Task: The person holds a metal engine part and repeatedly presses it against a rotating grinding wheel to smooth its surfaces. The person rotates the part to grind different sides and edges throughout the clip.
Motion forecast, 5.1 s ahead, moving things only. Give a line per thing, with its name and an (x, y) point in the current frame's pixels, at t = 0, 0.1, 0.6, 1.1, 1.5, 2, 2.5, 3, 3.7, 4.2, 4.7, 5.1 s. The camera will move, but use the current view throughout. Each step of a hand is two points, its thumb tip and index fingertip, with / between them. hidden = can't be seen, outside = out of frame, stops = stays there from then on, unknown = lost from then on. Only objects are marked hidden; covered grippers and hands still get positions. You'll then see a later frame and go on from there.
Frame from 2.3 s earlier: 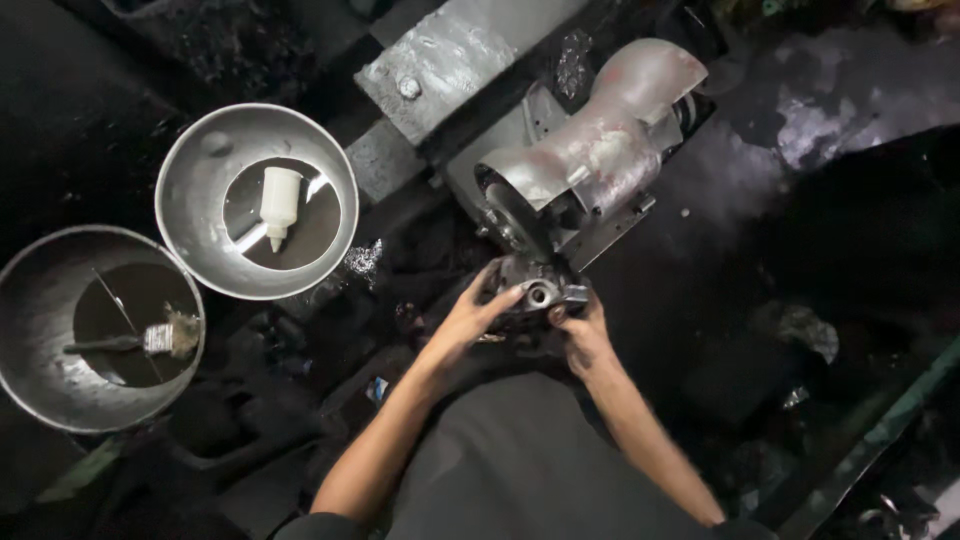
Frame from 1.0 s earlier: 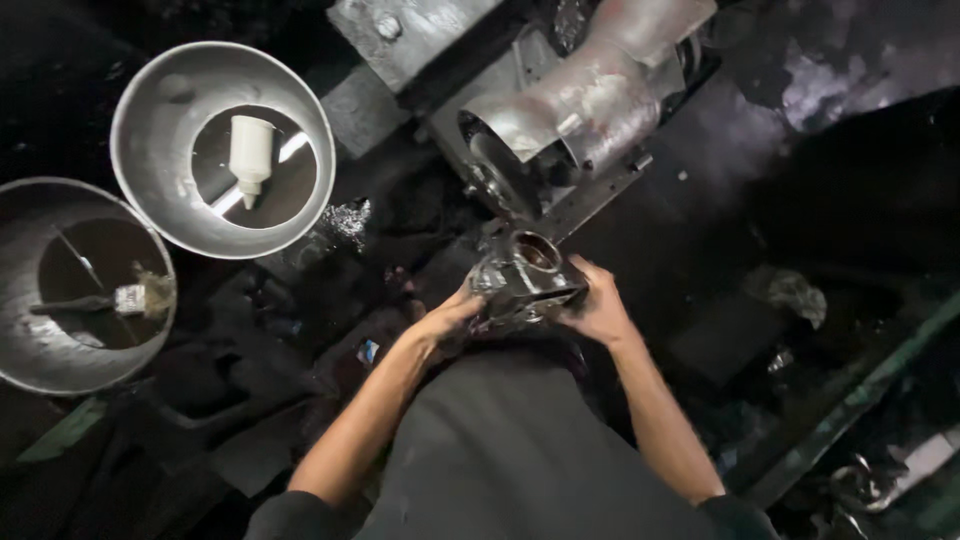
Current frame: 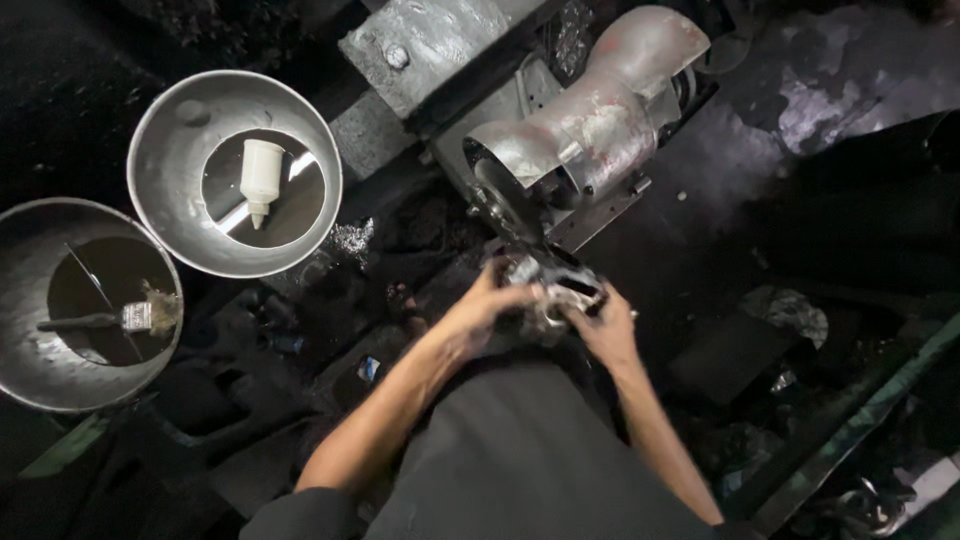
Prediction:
metal engine cylinder head with curved pipe: (549, 293) (563, 310) (525, 285) (538, 287) (556, 306) (547, 286) (514, 288) (513, 270) (528, 273) (494, 279) (453, 351) (443, 320)
left hand: (535, 293)/(523, 260) (548, 355)/(541, 273) (501, 286)/(494, 255) (534, 280)/(537, 266) (527, 358)/(528, 271) (522, 282)/(516, 256) (501, 315)/(481, 261) (483, 273)/(484, 247) (504, 273)/(521, 258) (467, 284)/(483, 258) (432, 286)/(455, 297) (387, 279)/(435, 280)
right hand: (560, 307)/(569, 283) (580, 329)/(594, 295) (533, 301)/(559, 283) (550, 296)/(571, 283) (575, 341)/(602, 290) (556, 300)/(581, 274) (532, 316)/(544, 278) (519, 287)/(549, 257) (530, 289)/(583, 266) (487, 301)/(534, 269) (495, 373)/(483, 301) (500, 352)/(493, 294)

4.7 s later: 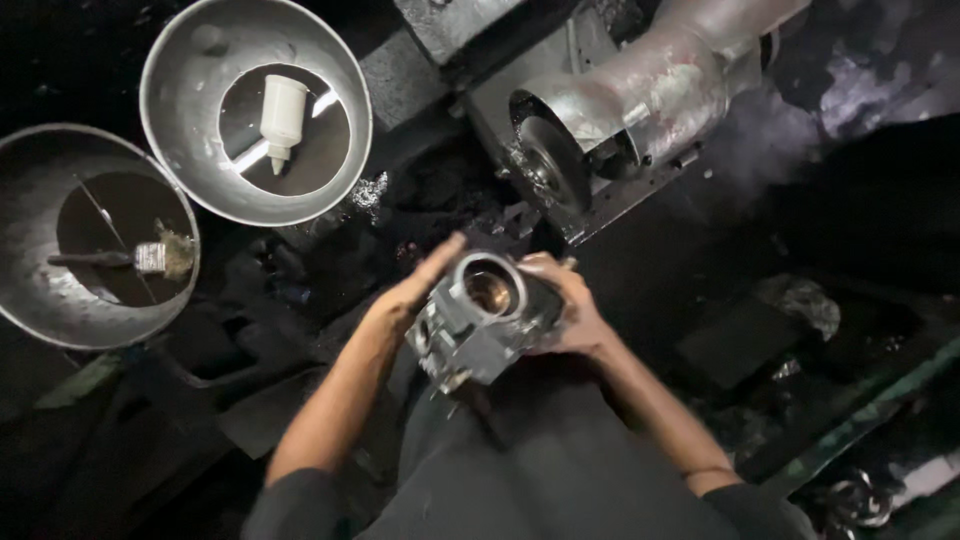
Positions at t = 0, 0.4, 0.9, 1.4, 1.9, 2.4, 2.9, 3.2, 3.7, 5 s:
metal engine cylinder head with curved pipe: (480, 318) (468, 284) (565, 274) (530, 247) (504, 259) (561, 272) (595, 286) (563, 277) (565, 277) (548, 258)
left hand: (464, 248)/(482, 262) (414, 236)/(461, 242) (519, 248)/(541, 235) (484, 217)/(529, 218) (453, 263)/(472, 233) (545, 303)/(528, 272) (577, 334)/(523, 268) (546, 306)/(508, 258) (549, 281)/(525, 237) (513, 228)/(510, 220)
right hand: (524, 345)/(520, 269) (525, 323)/(524, 263) (609, 294)/(610, 259) (562, 253)/(563, 225) (533, 313)/(559, 238) (599, 287)/(592, 231) (635, 317)/(632, 236) (605, 305)/(600, 254) (601, 305)/(598, 264) (582, 264)/(610, 238)

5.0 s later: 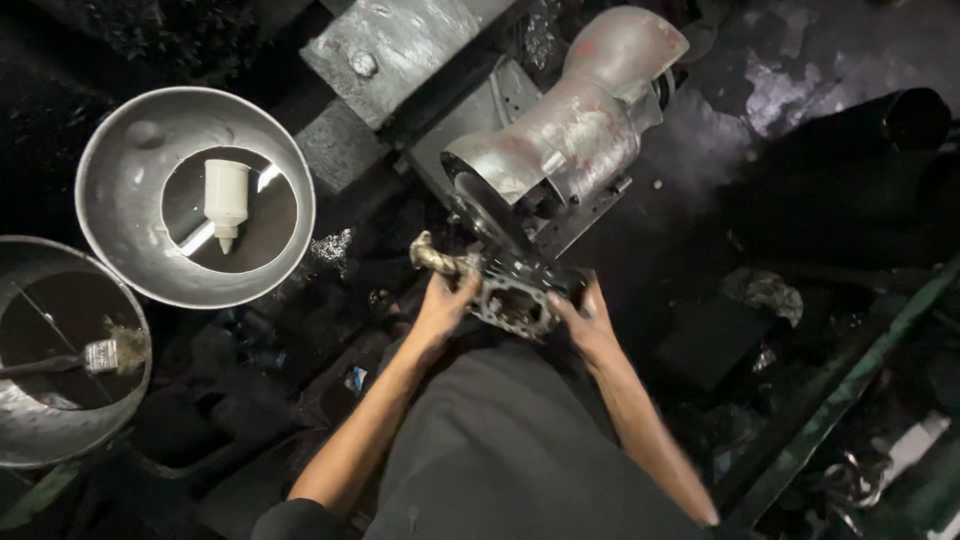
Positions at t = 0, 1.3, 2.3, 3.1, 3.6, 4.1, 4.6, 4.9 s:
metal engine cylinder head with curved pipe: (518, 294) (538, 310) (479, 296) (539, 305) (569, 338) (512, 306) (515, 319) (543, 319)
left hand: (479, 272)/(475, 264) (495, 302)/(488, 262) (459, 321)/(426, 276) (528, 309)/(498, 269) (511, 343)/(525, 292) (463, 281)/(495, 281) (471, 326)/(468, 282) (508, 327)/(494, 286)
right hand: (550, 295)/(573, 266) (577, 316)/(577, 283) (528, 266)/(496, 274) (581, 278)/(552, 280) (642, 326)/(595, 292) (554, 276)/(536, 263) (560, 292)/(533, 284) (594, 288)/(553, 287)

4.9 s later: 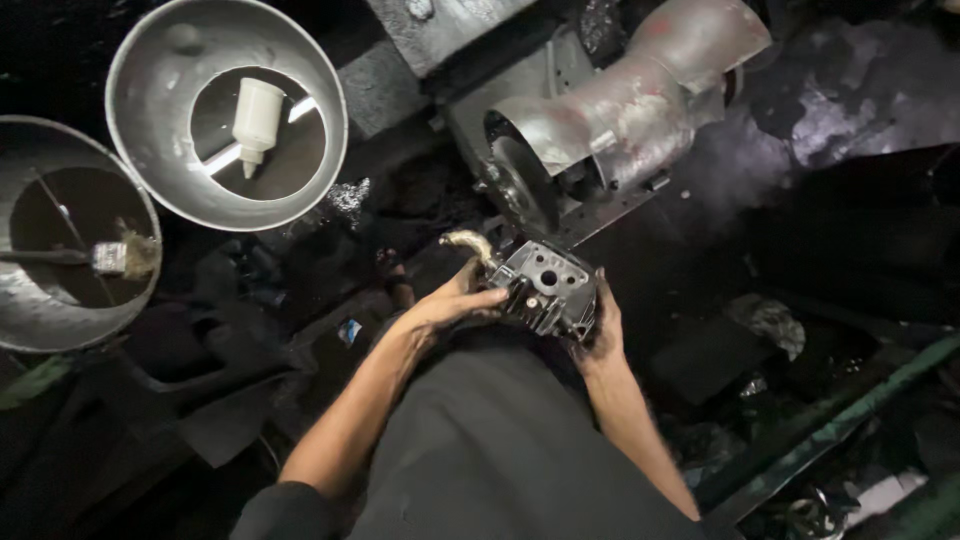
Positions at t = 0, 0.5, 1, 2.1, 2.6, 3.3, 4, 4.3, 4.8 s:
metal engine cylinder head with curved pipe: (545, 291) (569, 263) (520, 300) (586, 297) (595, 256) (602, 273) (654, 333) (633, 312) (623, 300)
left hand: (507, 292)/(499, 249) (517, 253)/(528, 232) (449, 329)/(455, 296) (512, 320)/(514, 279) (486, 233)/(478, 222) (472, 213)/(484, 193) (610, 343)/(634, 271) (622, 230)/(635, 262) (596, 225)/(604, 240)
right hand: (603, 268)/(561, 259) (617, 235)/(594, 228) (564, 264)/(529, 261) (659, 323)/(619, 280) (659, 276)/(647, 229) (631, 329)/(681, 262) (715, 372)/(692, 340) (685, 348)/(672, 317) (673, 337)/(668, 295)

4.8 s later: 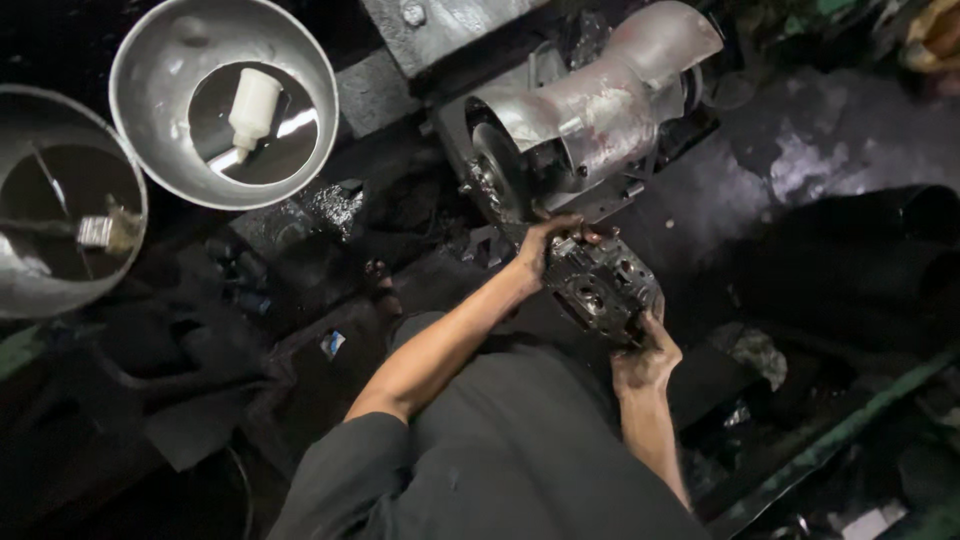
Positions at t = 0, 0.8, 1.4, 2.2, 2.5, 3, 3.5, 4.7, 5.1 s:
metal engine cylinder head with curved pipe: (600, 285) (602, 285) (590, 290) (555, 330) (556, 332) (564, 308) (644, 344) (575, 303) (569, 306)
left hand: (575, 214)/(583, 229) (562, 227)/(566, 242) (569, 220)/(567, 237) (539, 301)/(569, 285) (550, 261)/(569, 264) (553, 235)/(568, 249) (683, 300)/(681, 287) (566, 240)/(569, 246) (567, 253)/(561, 261)
right hand: (648, 316)/(642, 280) (619, 329)/(646, 272) (590, 328)/(632, 292) (608, 342)/(575, 321) (606, 335)/(577, 329) (614, 315)/(590, 307) (672, 330)/(650, 302) (604, 297)/(605, 275) (602, 305)/(586, 275)

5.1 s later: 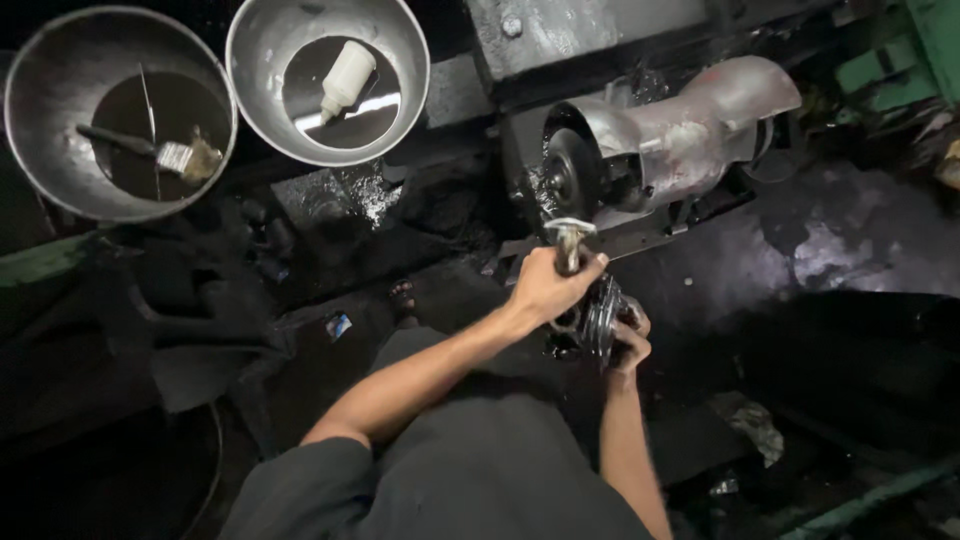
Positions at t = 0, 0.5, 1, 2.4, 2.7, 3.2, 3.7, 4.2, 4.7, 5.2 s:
metal engine cylinder head with curved pipe: (588, 315) (580, 329) (597, 333) (536, 299) (512, 306) (491, 286) (508, 273) (486, 224) (464, 235) (467, 227)
left hand: (601, 258)/(591, 267) (593, 267)/(573, 268) (628, 283)/(600, 284) (528, 268)/(510, 208) (457, 307)/(480, 263) (448, 297)/(455, 255) (477, 245)/(497, 247) (465, 230)/(470, 176) (456, 264)/(438, 185) (466, 268)/(433, 177)
right hand: (617, 324)/(607, 293) (603, 323)/(576, 309) (636, 345)/(614, 313) (560, 309)/(579, 287) (529, 330)/(549, 276) (572, 259)/(563, 256) (579, 232)/(571, 235) (593, 234)/(585, 239) (575, 246)/(566, 248) (575, 239)/(576, 227)

